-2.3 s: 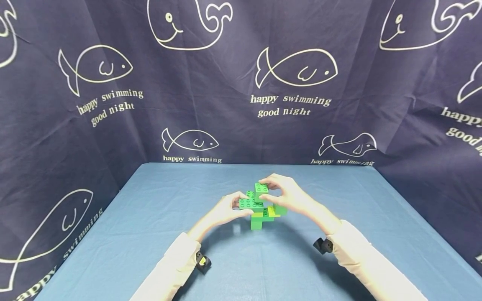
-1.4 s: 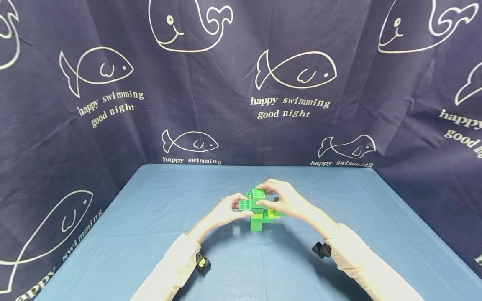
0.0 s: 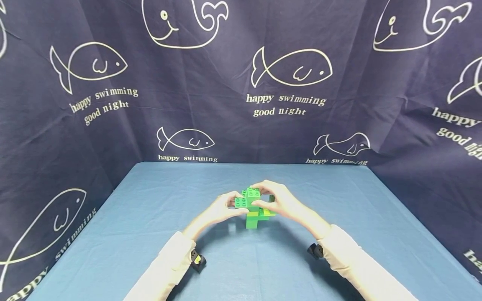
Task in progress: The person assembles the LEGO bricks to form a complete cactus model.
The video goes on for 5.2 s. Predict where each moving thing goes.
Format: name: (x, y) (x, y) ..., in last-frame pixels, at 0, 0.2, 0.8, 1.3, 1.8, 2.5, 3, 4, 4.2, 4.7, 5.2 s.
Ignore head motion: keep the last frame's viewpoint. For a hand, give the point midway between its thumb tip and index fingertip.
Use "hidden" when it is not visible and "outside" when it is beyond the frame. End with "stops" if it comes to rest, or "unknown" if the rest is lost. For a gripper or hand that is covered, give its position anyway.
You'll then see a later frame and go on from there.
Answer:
right hand: (257, 198) (257, 198) (257, 198) (260, 195) (268, 193) (267, 187) (264, 185) (257, 191) (255, 192) (257, 193) (259, 193)

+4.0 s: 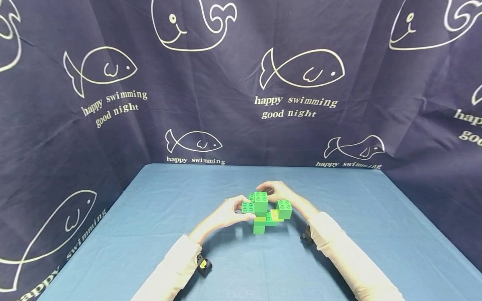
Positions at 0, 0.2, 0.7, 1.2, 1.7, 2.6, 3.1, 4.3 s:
green square LEGO brick: (252, 197) (252, 197) (255, 197) hidden hidden (267, 193) (270, 191) (273, 182)
right hand: (265, 195) (263, 196) (265, 197) (267, 197) (267, 199) (272, 194) (273, 192) (276, 180)

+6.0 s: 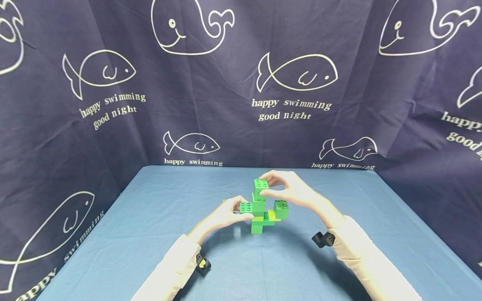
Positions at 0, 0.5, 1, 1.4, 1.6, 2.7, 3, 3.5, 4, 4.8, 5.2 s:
left hand: (255, 213) (256, 213) (256, 213) (256, 213) (256, 212) (241, 197) (237, 195) (234, 201) (234, 207) stops
right hand: (265, 188) (263, 190) (262, 191) (263, 191) (263, 192) (264, 199) stops

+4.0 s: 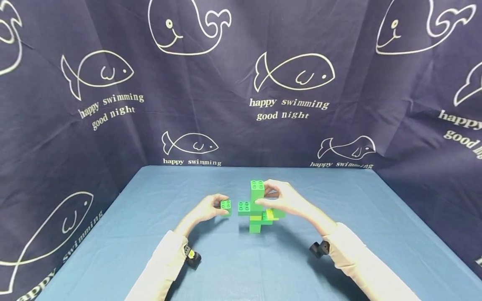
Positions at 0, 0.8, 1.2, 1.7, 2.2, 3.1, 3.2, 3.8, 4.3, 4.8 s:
green square LEGO brick: (226, 207) (227, 209) (229, 208) (232, 205) (233, 202) (231, 195) (231, 195) (234, 193) (237, 195) (239, 196)
left hand: (232, 206) (232, 208) (234, 208) (237, 203) (237, 200) (235, 193) (234, 191) (238, 191) (241, 193) (243, 195)

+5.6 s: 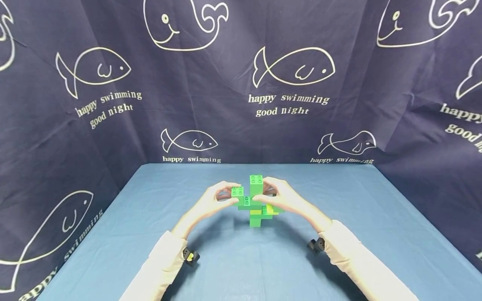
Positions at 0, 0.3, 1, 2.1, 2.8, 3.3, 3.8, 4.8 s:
green and yellow LEGO cactus model: (257, 212) (257, 211) (256, 211) (256, 203) (255, 200) (255, 204) (255, 208) (255, 212)
green square LEGO brick: (256, 198) (256, 198) (256, 197) (255, 188) (253, 185) (253, 188) (254, 192) (253, 199)
green square LEGO brick: (256, 184) (257, 184) (257, 183) (255, 173) (253, 171) (252, 175) (253, 180) (252, 190)
green square LEGO brick: (238, 196) (238, 196) (238, 194) (238, 186) (237, 184) (237, 188) (238, 191) (239, 199)
right hand: (261, 196) (261, 196) (260, 195) (280, 198) (277, 195) (276, 198) (276, 203) (277, 208)

